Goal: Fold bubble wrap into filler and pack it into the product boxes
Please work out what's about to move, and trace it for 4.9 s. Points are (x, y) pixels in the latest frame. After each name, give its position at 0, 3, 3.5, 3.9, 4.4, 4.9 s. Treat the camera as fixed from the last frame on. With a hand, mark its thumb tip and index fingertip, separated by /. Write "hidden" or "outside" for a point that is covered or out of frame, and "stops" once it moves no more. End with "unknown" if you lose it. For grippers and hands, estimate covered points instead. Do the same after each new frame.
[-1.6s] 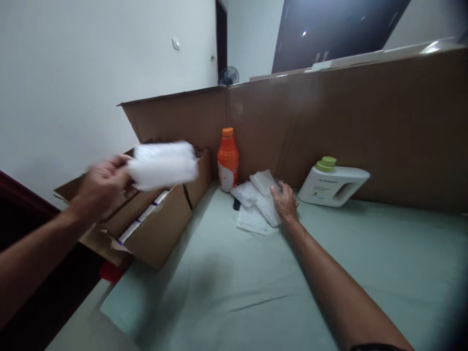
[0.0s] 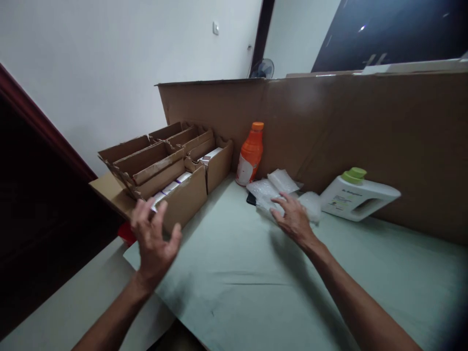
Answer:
cardboard box with purple-and-white packs: (178, 200) (355, 283) (355, 276) stops
long bubble wrap strip: (310, 205) (247, 191) (223, 276) (244, 310) (295, 336) (297, 342)
left hand: (181, 225)/(175, 205) (234, 198)/(238, 199) (241, 268)/(252, 268) unknown
right hand: (272, 209)/(269, 202) (404, 335)/(402, 337) outside/(320, 325) (300, 332)/(297, 320) outside outside

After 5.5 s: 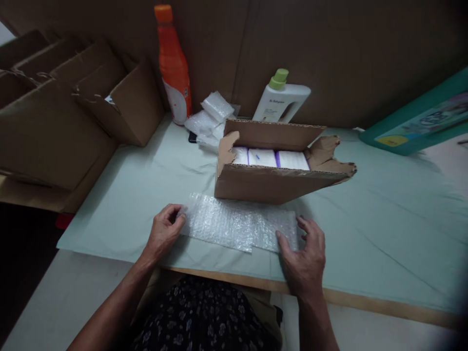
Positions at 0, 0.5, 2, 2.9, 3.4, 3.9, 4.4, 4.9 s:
cardboard box with purple-and-white packs: (272, 168) (272, 168) (267, 165) (259, 144) stops
long bubble wrap strip: (260, 230) (240, 228) (240, 228) (240, 231) (246, 233) (269, 230) (243, 223) (233, 220)
bubble wrap strip: (218, 222) (201, 114) (210, 112) stops
left hand: (185, 216)/(186, 214) (190, 82)/(190, 82) (230, 187)/(224, 159) (185, 230)/(187, 210) (187, 218)/(186, 197) (223, 230)/(227, 221) (218, 220)/(218, 202) (205, 225)/(205, 204)
right hand: (282, 232)/(295, 218) (278, 229)/(281, 220) (273, 191)/(278, 185) (302, 242)/(305, 227) (304, 238)/(307, 235) (317, 225)/(330, 210) (267, 230)/(264, 218) (252, 230)/(249, 221)

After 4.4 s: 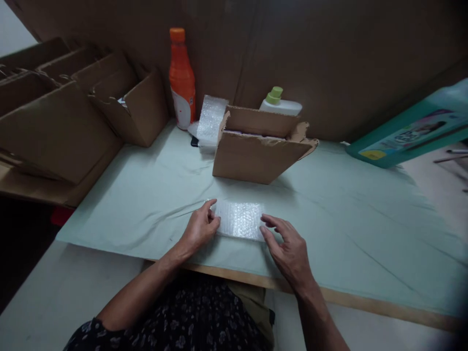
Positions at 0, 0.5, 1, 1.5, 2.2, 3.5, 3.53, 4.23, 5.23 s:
cardboard box with purple-and-white packs: (256, 148) (256, 148) (256, 148) (256, 148) (256, 148) (256, 148) (256, 148) (256, 148) (250, 157)
long bubble wrap strip: (240, 219) (230, 218) (233, 220) (236, 220) (226, 226) (262, 139) (262, 139) (274, 126) (245, 150)
left hand: (217, 217)/(216, 200) (204, 222)/(204, 202) (240, 241)/(239, 217) (240, 243)/(239, 217) (207, 221)/(189, 193) (234, 133)/(237, 136) (233, 133)/(237, 135) (260, 112)/(251, 119) (211, 172)/(198, 150)
right hand: (262, 226)/(259, 215) (248, 228)/(245, 220) (245, 226)/(241, 215) (250, 238)/(248, 217) (253, 232)/(260, 239) (290, 144)/(285, 147) (289, 144)/(285, 148) unknown

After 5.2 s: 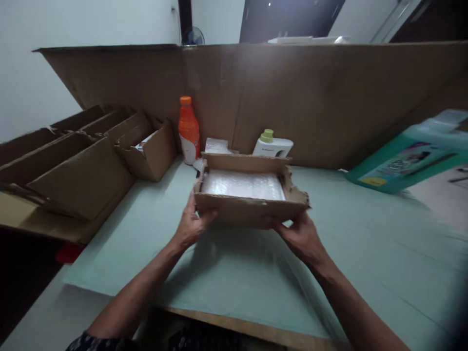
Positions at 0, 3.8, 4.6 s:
cardboard box with purple-and-white packs: (247, 193) (405, 200) (405, 200)
bubble wrap strip: (216, 146) (216, 146) (212, 202)
left hand: (213, 208)/(200, 186) (206, 205)/(206, 189) (223, 225)/(227, 223)
right hand: (260, 212)/(270, 191) (355, 256)/(347, 248) (237, 206)/(228, 200)

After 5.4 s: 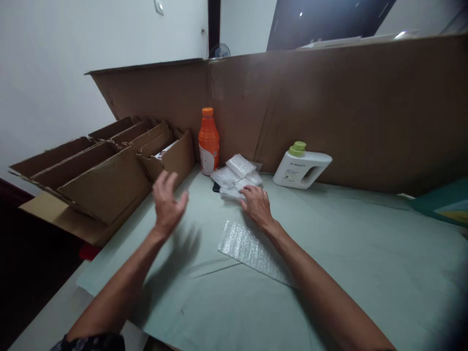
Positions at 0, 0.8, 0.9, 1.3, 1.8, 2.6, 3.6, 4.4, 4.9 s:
cardboard box with white product carton: (172, 161) (172, 161) (172, 161) (174, 160) (167, 183) (191, 233) (248, 227) (277, 204) (287, 204)
bubble wrap strip: (251, 251) (251, 251) (251, 251) (251, 251) (253, 253) (289, 303) (334, 252) (335, 260) (374, 299)
pile of bubble wrap pieces: (238, 178) (234, 201) (234, 201) (233, 188) (223, 186) stops
left hand: (187, 193)/(178, 176) (169, 185)/(166, 176) (168, 185)/(161, 173) (167, 164)/(162, 157) (141, 196)/(140, 196) (141, 256)/(143, 251) (204, 228)/(206, 226) (240, 199)/(240, 200) (268, 277)/(253, 234)
right hand: (239, 199)/(235, 194) (252, 225)/(250, 211) (251, 221)/(248, 211) (251, 204)/(252, 193) (267, 251)/(265, 237) (309, 315)/(306, 308) (370, 260)/(365, 262) (369, 275)/(364, 266) (410, 323)/(390, 305)

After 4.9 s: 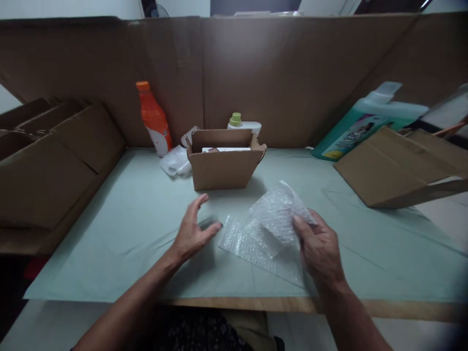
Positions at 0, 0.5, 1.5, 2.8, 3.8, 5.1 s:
bubble wrap strip: (282, 212) (243, 239) (247, 237) (221, 213) (229, 208) (222, 211)
wide bubble wrap sheet: (260, 251) (260, 251) (260, 251) (255, 259) (227, 226) (223, 230)
left hand: (216, 219)/(203, 192) (216, 228)/(218, 229) unknown
right hand: (291, 214)/(287, 210) (276, 236)/(272, 230) (246, 185)/(247, 175) (272, 238)/(276, 232) (263, 191)/(262, 174) (250, 218)/(252, 215)

